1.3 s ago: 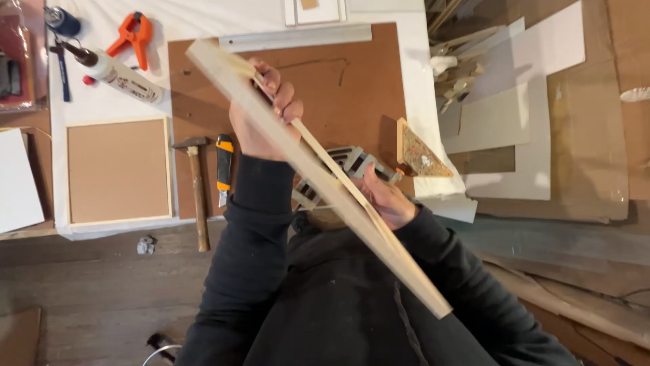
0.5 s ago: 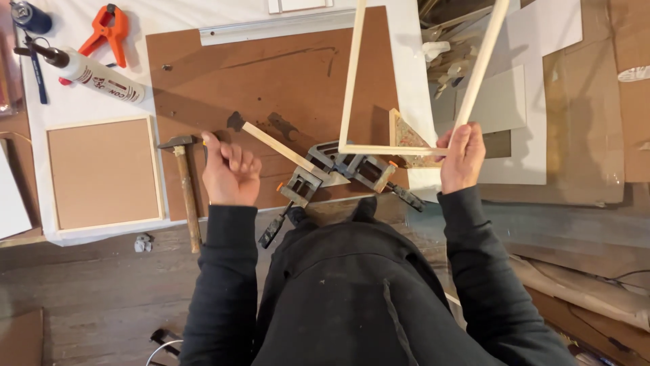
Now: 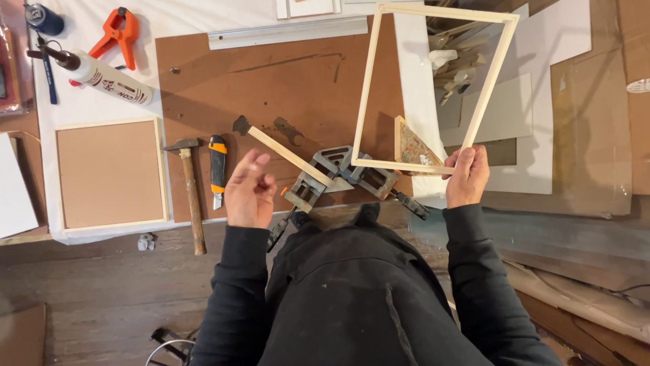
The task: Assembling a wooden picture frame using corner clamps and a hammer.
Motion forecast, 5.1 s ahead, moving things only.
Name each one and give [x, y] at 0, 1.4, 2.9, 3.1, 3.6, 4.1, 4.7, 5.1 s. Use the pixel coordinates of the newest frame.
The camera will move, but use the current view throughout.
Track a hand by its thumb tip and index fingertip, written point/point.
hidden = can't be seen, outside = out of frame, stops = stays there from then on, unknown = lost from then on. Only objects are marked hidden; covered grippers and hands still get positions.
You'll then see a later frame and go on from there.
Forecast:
open light wooden picture frame: [432, 89] [346, 88] [338, 101] stops
black and orange utility knife: [217, 168] [217, 168] [270, 140] [382, 172] [409, 208] [386, 198] [369, 205] [370, 201]
gray metal corner clamp: [340, 173] [357, 163] [363, 164] stops
left hand: [245, 163]/[254, 161] [297, 213]/[296, 203] [267, 167]/[251, 151] [359, 197]/[360, 177] [321, 183]/[340, 171] stops
right hand: [471, 147]/[459, 157] [406, 87]/[405, 103] [429, 178]/[425, 197] [378, 216]/[373, 196] [385, 218]/[391, 203] [370, 202]/[382, 189] [357, 199]/[366, 197] [358, 195]/[366, 193]

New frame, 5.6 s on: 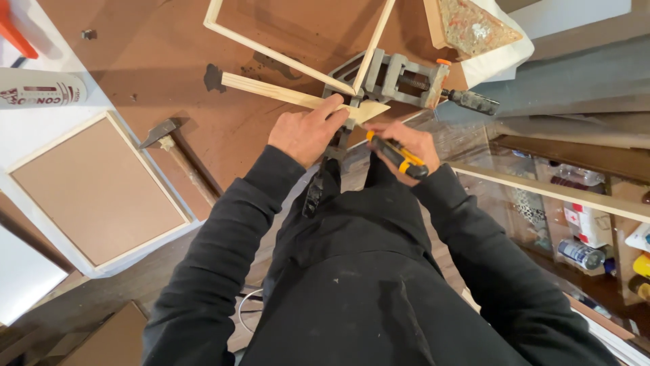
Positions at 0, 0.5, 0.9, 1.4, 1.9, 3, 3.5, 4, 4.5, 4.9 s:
black and orange utility knife: [396, 155] [430, 133] [381, 147] [250, 141] [201, 148] stops
paint-stained triangular block: [469, 28] [469, 28] [469, 28] [469, 28] [469, 28] [469, 28] [439, 9] [440, 12] [344, 62] [326, 85]
mitred wooden strip: [289, 96] [289, 96] [289, 96] [289, 96] [289, 96] [289, 96] [289, 96] [292, 101] [321, 112] [321, 109]
left hand: [326, 125]/[340, 111] [341, 137]/[344, 113] [325, 144]/[322, 146] [33, 277]/[74, 277] [156, 193]/[158, 171] [305, 63]/[289, 60] [269, 74]/[252, 58] [247, 94]/[223, 74] [264, 112]/[248, 91] [260, 115]/[244, 92]
right hand: [372, 143]/[384, 134] [407, 131]/[408, 137] [372, 145]/[369, 148] [247, 165]/[254, 160] [247, 178]/[252, 168] [370, 8]/[375, 12] [429, 20]/[439, 4] [434, 46]/outside [363, 94]/[351, 25] [352, 104]/[314, 61]

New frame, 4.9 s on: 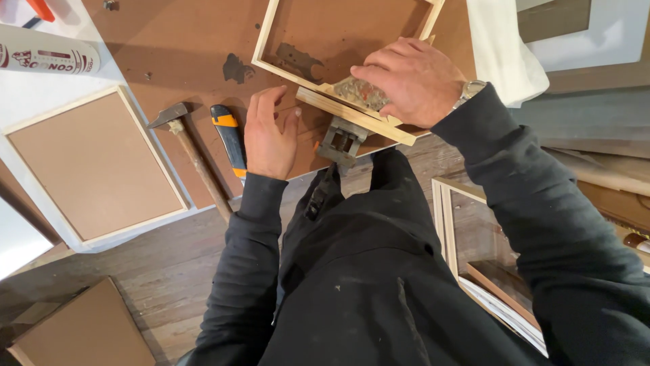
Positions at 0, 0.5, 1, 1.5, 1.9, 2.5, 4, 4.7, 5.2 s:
open light wooden picture frame: [347, 30] [347, 37] [348, 34] [349, 36] [357, 30] [332, 41] [317, 69] [314, 63] [315, 60]
gray metal corner clamp: [343, 140] [343, 140] [343, 140] [343, 140] [343, 140] [421, 85] [411, 91] [408, 92] [405, 92]
paint-stained triangular block: [364, 94] [384, 85] [402, 77] [402, 75] [393, 76] [390, 71] [383, 66] [385, 60] [386, 61]
mitred wooden strip: [355, 116] [359, 121] [360, 119] [360, 121] [360, 120] [381, 120] stops
left hand: [296, 112]/[284, 89] [333, 103]/[326, 67] [383, 112]/[387, 57] [380, 112]/[387, 60] [358, 101]/[351, 39] [384, 103]/[374, 40] [395, 97]/[361, 54] stops
right hand: [385, 115]/[358, 69] [424, 56]/[437, 19] [426, 32]/[444, 5] [428, 38]/[445, 9] [449, 103]/[478, 67] [441, 113]/[471, 65] [404, 201]/[403, 191] [404, 192]/[387, 196] [395, 191]/[382, 193]

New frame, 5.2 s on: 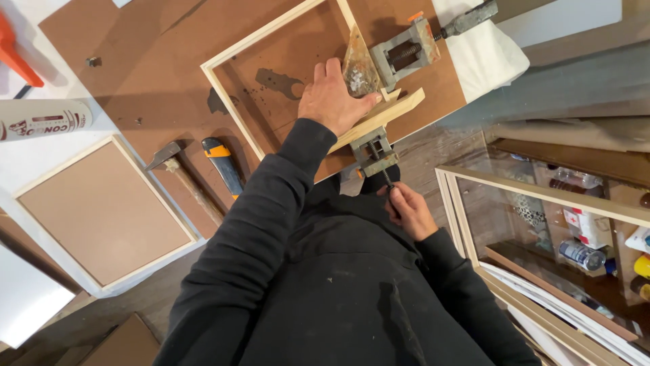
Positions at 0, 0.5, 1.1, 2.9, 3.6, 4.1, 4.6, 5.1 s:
open light wooden picture frame: [294, 79] [294, 78] [297, 69] hidden [309, 72] stops
gray metal corner clamp: [384, 94] [384, 93] [391, 86] [402, 59] [405, 61] [406, 69] [406, 66] [400, 77]
paint-stained triangular block: [359, 69] [359, 67] [363, 69] hidden [370, 91] [372, 90] [371, 89] [367, 93]
left hand: [376, 98]/[338, 69] [375, 98]/[337, 69] [375, 95]/[325, 48] unknown
right hand: [394, 189]/[382, 193] [380, 191]/[394, 188] [389, 185]/[387, 181] [464, 28]/[465, 4] [464, 26]/[462, 5] [470, 17]/[474, 15] [469, 14]/[471, 15] [463, 37]/[462, 22]

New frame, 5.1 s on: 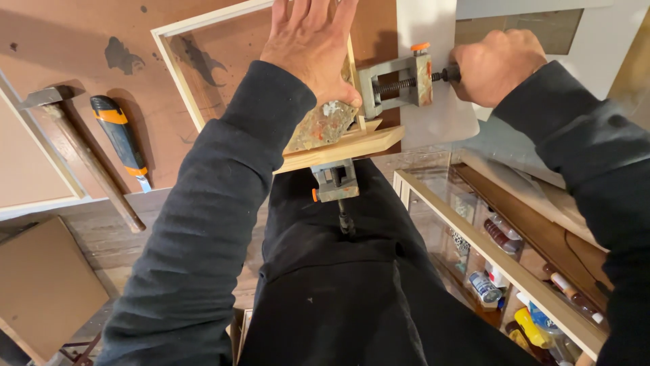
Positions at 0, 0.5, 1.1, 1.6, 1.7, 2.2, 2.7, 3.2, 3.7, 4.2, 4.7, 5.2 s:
open light wooden picture frame: [259, 79] [267, 67] [284, 74] [285, 74] [286, 70] [285, 70] [287, 68] [284, 70] [286, 68] [285, 72] [280, 72] [276, 72]
gray metal corner clamp: [376, 106] [382, 103] [384, 121] [385, 119] stops
paint-stained triangular block: [325, 120] [340, 100] [353, 104] [353, 101] [356, 100] [356, 103] [358, 101] [347, 112] stops
mitred wooden strip: [330, 153] [330, 153] [330, 153] [330, 153] [330, 153] [330, 153] [355, 153] [342, 156] [330, 158] [315, 159] [310, 163] [310, 150]
left hand: [356, 102]/outside [328, 88]/[313, 26] [351, 146]/[328, 96] [354, 144]/[329, 96] [354, 144]/[331, 96] [353, 145]/[331, 96] [350, 143]/[327, 96] [277, 144]/[294, 134] [271, 144]/[282, 140] [273, 147]/[284, 142] [275, 143]/[280, 133] [280, 162]/[278, 139]
right hand: [461, 82]/[468, 64] [482, 118]/[508, 97] [343, 226]/[346, 234] [337, 215]/[341, 223] [337, 214]/[341, 222] [345, 208]/[369, 199] [319, 169]/[396, 148] [317, 169]/[391, 147] [323, 169]/[382, 149] [327, 173]/[362, 152] [322, 177]/[357, 157] [316, 174]/[371, 150]

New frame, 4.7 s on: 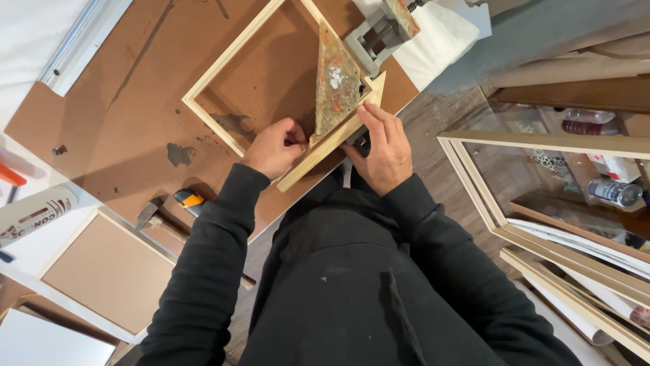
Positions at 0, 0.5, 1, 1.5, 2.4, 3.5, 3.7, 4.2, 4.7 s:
open light wooden picture frame: [274, 91] [271, 92] [272, 95] [273, 96] [287, 70] [293, 78] [268, 88] [191, 101] [179, 97]
gray metal corner clamp: [371, 59] [371, 59] [371, 59] [366, 85] [379, 71] [363, 125] [350, 121] [275, 91] [259, 85]
paint-stained triangular block: [335, 83] [335, 83] [330, 82] [333, 85] [348, 75] [343, 104] [323, 105] [241, 91] [228, 85]
mitred wooden strip: [331, 139] [328, 135] [334, 132] [342, 129] [330, 133] [305, 142] [291, 151] [242, 145] [227, 139]
left hand: [300, 149]/[300, 140] [311, 159]/[301, 145] [335, 131]/[295, 108] [350, 126]/[305, 105] [365, 184]/[353, 182] [345, 204]/[337, 197] [346, 200]/[340, 199] [333, 168]/[316, 183] [149, 201]/[144, 207]
right hand: [347, 147]/[362, 108] [341, 147]/[371, 98] [383, 187]/[400, 157] [377, 180]/[391, 177] [465, 28]/outside [428, 107]/[439, 100] [408, 85]/[416, 71] [325, 17]/outside [375, 90]/[381, 78]

